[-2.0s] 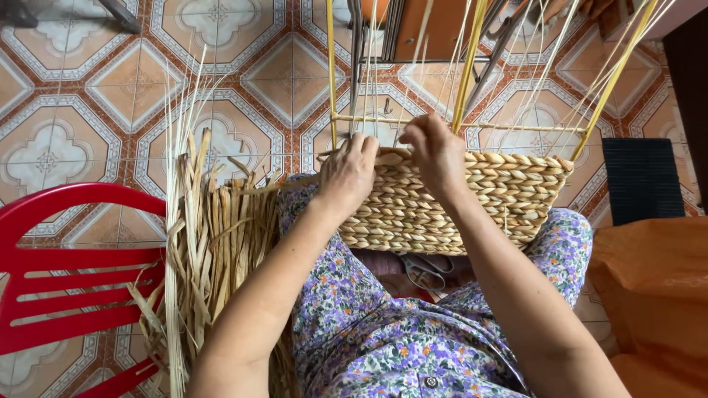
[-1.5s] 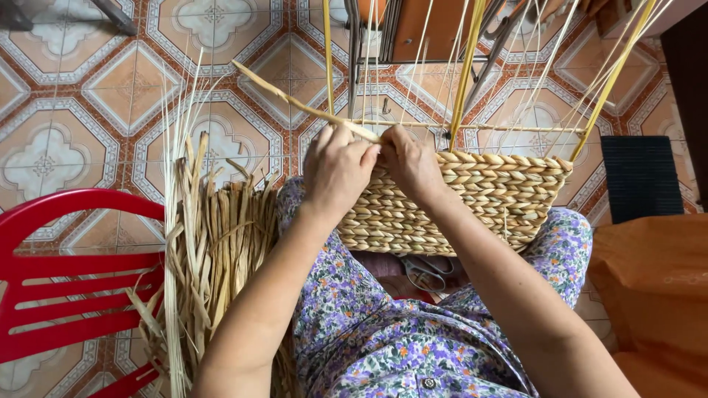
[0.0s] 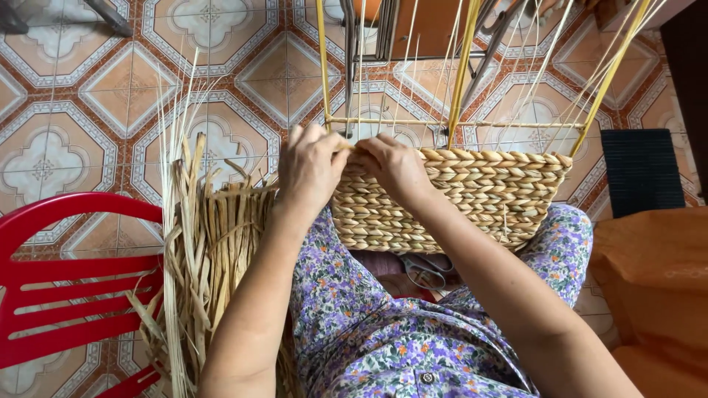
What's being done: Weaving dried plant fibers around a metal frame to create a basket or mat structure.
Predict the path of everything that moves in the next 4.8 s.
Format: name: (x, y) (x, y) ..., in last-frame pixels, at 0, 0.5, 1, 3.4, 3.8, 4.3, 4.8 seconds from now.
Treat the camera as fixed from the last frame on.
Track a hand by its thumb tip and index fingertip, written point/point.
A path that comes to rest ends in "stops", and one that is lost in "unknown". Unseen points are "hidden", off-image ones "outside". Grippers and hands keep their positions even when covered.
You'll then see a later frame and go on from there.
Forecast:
long dried fiber strand: hidden hidden hidden hidden (220, 230) (242, 191) (238, 191)
short dried fiber strand: (348, 146) (344, 183) (348, 157) (257, 224) (341, 180) (327, 203) (295, 185)
left hand: (350, 153)/(341, 150) (364, 138)/(363, 137) (353, 157)/(343, 143) (105, 143)/(109, 160) (352, 165)/(355, 155) (362, 158)/(361, 145) (366, 159)/(354, 152)
right hand: (358, 157)/(361, 143) (383, 141)/(384, 136) (365, 148)/(366, 139) (414, 194)/(407, 192) (378, 153)/(373, 133) (386, 165)/(387, 162) (367, 158)/(368, 152)

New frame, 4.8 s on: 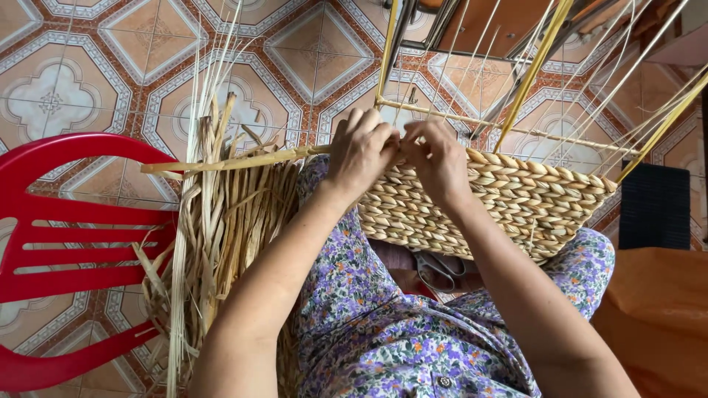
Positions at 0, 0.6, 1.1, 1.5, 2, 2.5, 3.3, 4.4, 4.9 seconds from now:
woven fiber panel on yellow metal frame: (482, 192) (481, 190) (483, 190) (484, 190) (480, 190) (477, 216) (482, 203) stops
long dried fiber strand: (265, 159) (236, 196) (257, 202) (260, 232) (252, 211) (260, 155) (322, 47) (303, 169) (347, 83)
short dried fiber strand: (337, 158) (301, 128) (412, 89) (314, 110) (324, 137) (334, 157) (348, 185) (349, 198) (349, 198)
left hand: (400, 145)/(389, 137) (374, 144)/(367, 137) (392, 132)/(396, 126) (371, 135)/(367, 124) (361, 147)/(365, 134) (364, 163)/(358, 157) (362, 137)/(376, 128) (349, 120)/(357, 123) (320, 113)/(318, 116)
right hand: (405, 144)/(407, 139) (388, 141)/(391, 130) (402, 129)/(404, 124) (390, 131)/(386, 128) (394, 123)/(400, 118) (367, 169)/(368, 158) (378, 171)/(381, 134) (454, 216)/(445, 206) (454, 224)/(442, 218)

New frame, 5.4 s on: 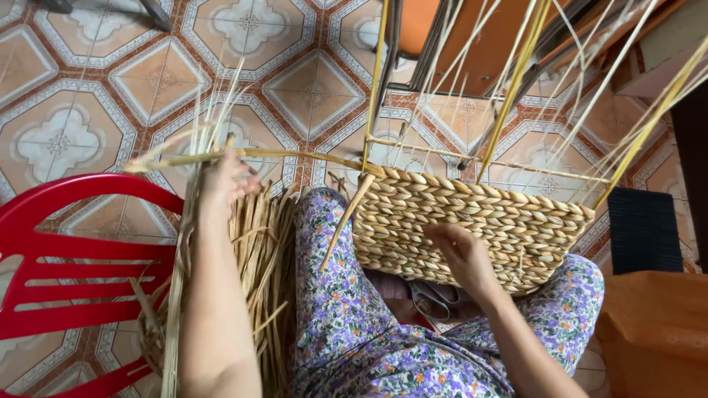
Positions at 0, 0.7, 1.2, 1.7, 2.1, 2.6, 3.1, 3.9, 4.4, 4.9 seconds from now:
long dried fiber strand: (254, 154) (253, 161) (260, 150) (267, 140) (282, 142) (285, 151) (278, 152) (269, 146) (264, 152) (266, 162)
short dried fiber strand: (345, 221) (318, 169) (352, 151) (389, 132) (377, 138) (366, 152) (396, 178) (396, 187) stops
left hand: (224, 156)/(236, 161) (359, 180)/(349, 175) (354, 165)/(357, 163) (357, 148)/(375, 149) (360, 147)/(376, 162) (359, 154)/(374, 162) (359, 149)/(373, 161) (352, 145)/(369, 158) (349, 151)/(367, 161) (349, 152)/(367, 159)
right hand: (437, 233)/(428, 227) (341, 161)/(354, 158) (342, 151)/(341, 146) (379, 160)/(389, 148) (376, 157)/(383, 147) (369, 166)/(379, 156) (398, 188)/(400, 182) (432, 192)/(427, 182) (597, 218)/(586, 211) (590, 210)/(580, 206)

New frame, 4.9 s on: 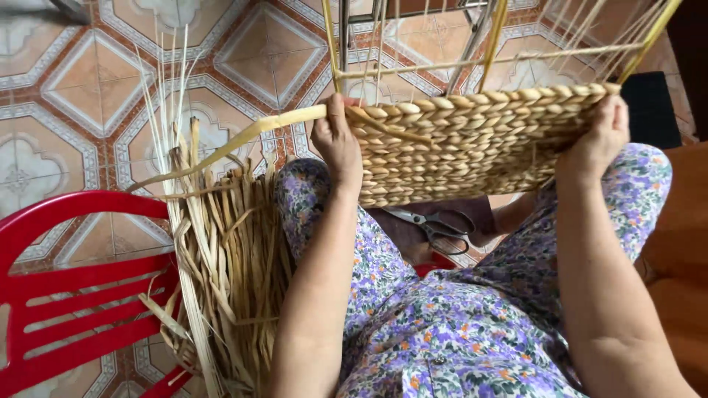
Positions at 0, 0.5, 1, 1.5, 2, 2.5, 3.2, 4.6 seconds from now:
woven fiber panel on yellow metal frame: (478, 135) (468, 158) (479, 153) (484, 145) (491, 136) (486, 139) stops
long dried fiber strand: (243, 135) (275, 163) (298, 182) (304, 195) (323, 178) (317, 149) (472, 113) (519, 148)
short dried fiber strand: (389, 129) (389, 129) (389, 129) (389, 129) (401, 126) (379, 157) (385, 146) hidden
left hand: (333, 98)/(355, 103) (348, 124)/(358, 132) (363, 130)/(364, 132) (368, 123)/(362, 122) (378, 107)/(377, 106) (367, 106)/(368, 92) (378, 106)/(384, 99) (377, 100)/(381, 104)
right hand: (616, 95)/(602, 95) (569, 122)/(563, 110) (577, 118)/(575, 101) (572, 130)/(595, 104) (430, 144)/(415, 121) (383, 105)/(380, 99) (493, 117)/(500, 113) (403, 114)/(395, 97)

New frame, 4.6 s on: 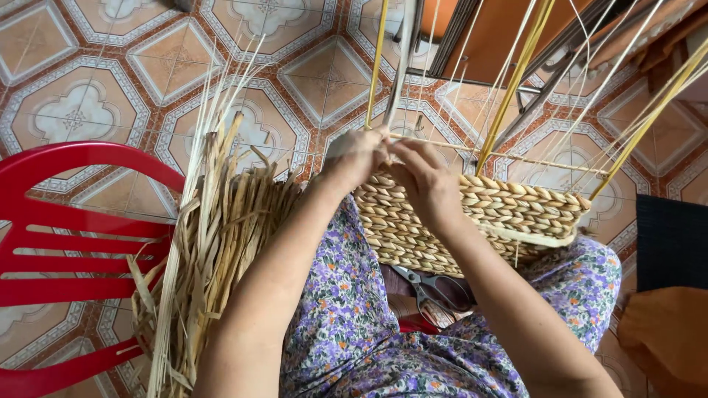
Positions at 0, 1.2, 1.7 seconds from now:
short dried fiber strand: hidden (407, 165) (418, 182)
left hand: (384, 143)/(387, 148) (371, 139)/(379, 146) (389, 146)/(383, 126)
right hand: (396, 165)/(392, 148) (452, 177)/(456, 166) (453, 213)/(458, 205)

